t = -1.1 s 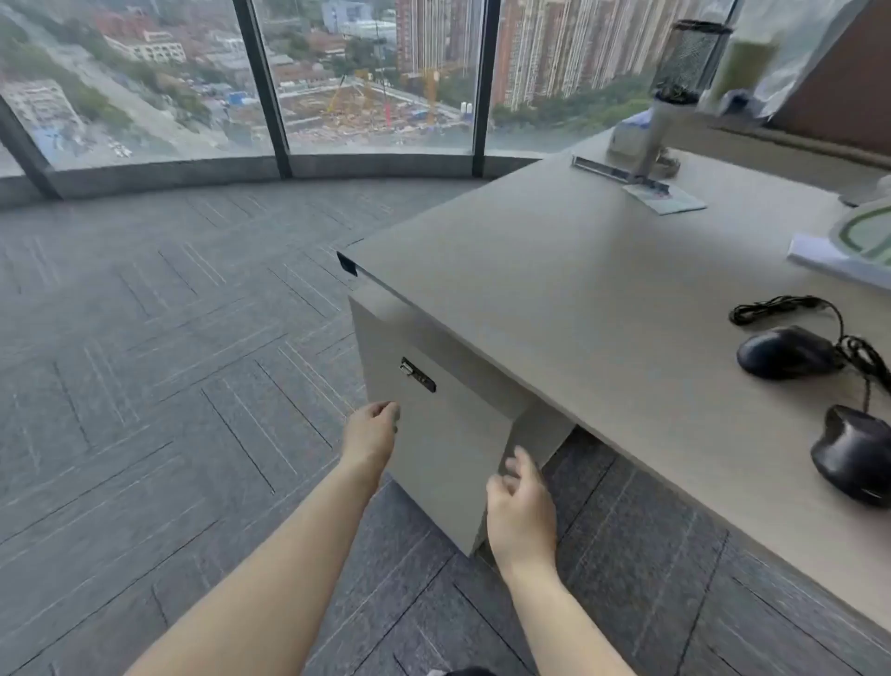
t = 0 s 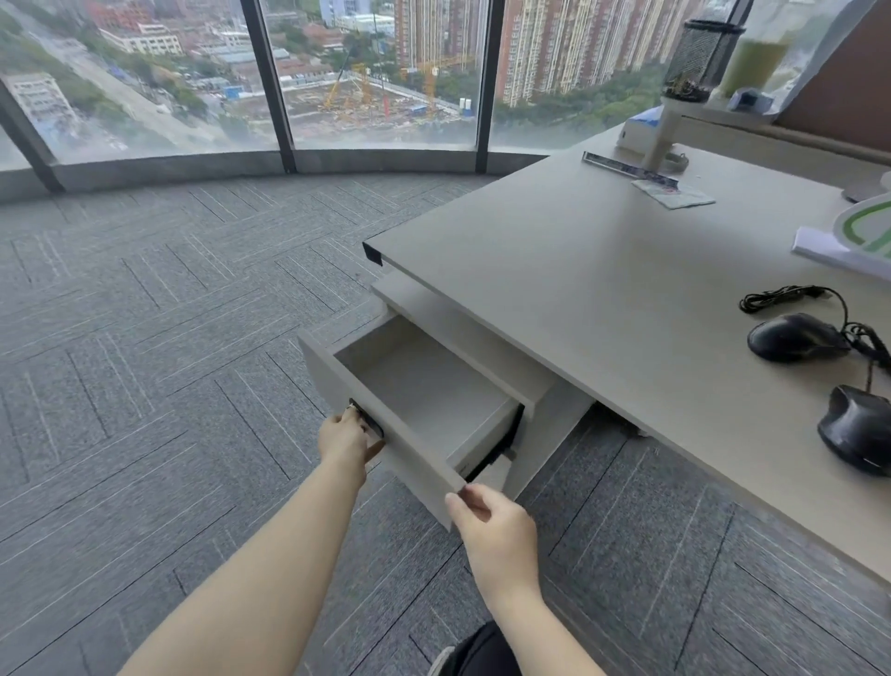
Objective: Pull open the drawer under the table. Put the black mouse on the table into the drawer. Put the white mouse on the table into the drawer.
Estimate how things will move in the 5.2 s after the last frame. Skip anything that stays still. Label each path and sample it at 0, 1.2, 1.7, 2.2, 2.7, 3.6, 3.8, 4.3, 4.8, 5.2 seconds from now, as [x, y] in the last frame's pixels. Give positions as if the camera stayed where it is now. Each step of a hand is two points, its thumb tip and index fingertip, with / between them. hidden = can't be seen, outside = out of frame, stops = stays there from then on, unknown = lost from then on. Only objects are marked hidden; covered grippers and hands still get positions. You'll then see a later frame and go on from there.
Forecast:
beige cabinet drawer: [411, 401] [368, 447] stops
black wired mouse: [796, 337] [796, 337] [818, 339] [794, 241] [441, 208] [354, 427] [351, 403] [348, 440] stops
black wired mouse: [858, 429] [858, 429] [877, 429] outside [621, 292] [423, 447] [418, 451] [428, 444] stops
left hand: [354, 412]/[360, 412] [602, 374]/[612, 352] [821, 365]/[821, 320] [794, 261]/[784, 215] [451, 226]/[425, 180] [362, 436]/[345, 412] [363, 389]/[359, 376] [799, 377]/[803, 367] outside outside
right hand: [451, 498]/[450, 506] [756, 450]/[737, 418] [860, 436]/[856, 401] outside [618, 308]/[621, 235] [412, 452]/[414, 417] [418, 412]/[419, 389] outside outside outside

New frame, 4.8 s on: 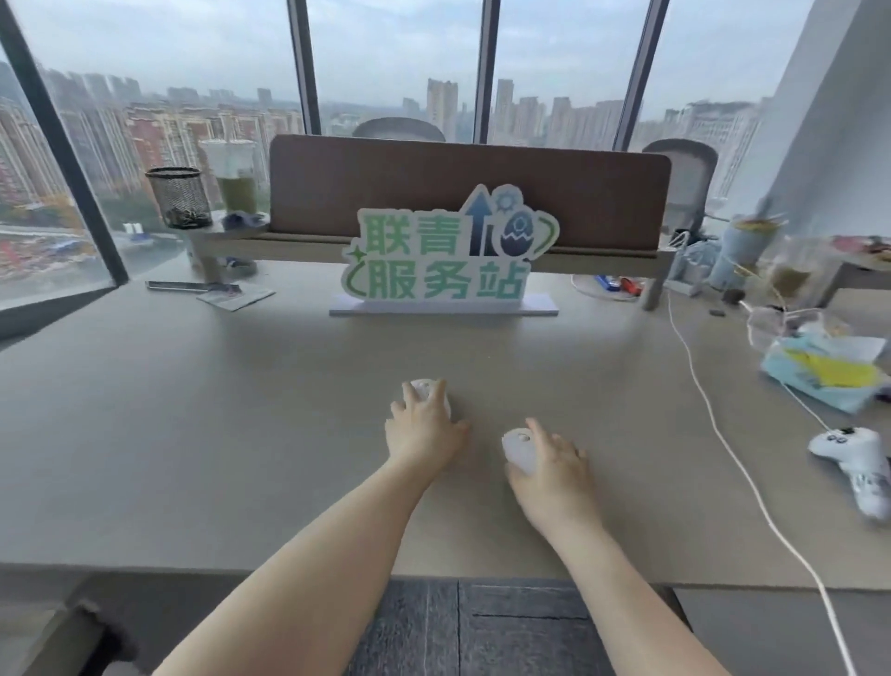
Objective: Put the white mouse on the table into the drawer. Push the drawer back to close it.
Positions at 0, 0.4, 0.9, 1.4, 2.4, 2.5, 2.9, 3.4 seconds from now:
beige cabinet drawer: [49, 644] [49, 644] [49, 644] [49, 644] outside outside outside outside
white wireless mouse: [429, 399] [400, 407] outside outside hidden hidden hidden hidden
white wireless mouse: [523, 452] [506, 444] outside outside outside stops
left hand: [463, 420]/[439, 385] [411, 426]/[405, 406] outside outside outside outside outside outside
right hand: [511, 466]/[531, 422] [502, 464]/[510, 423] outside outside outside outside outside outside

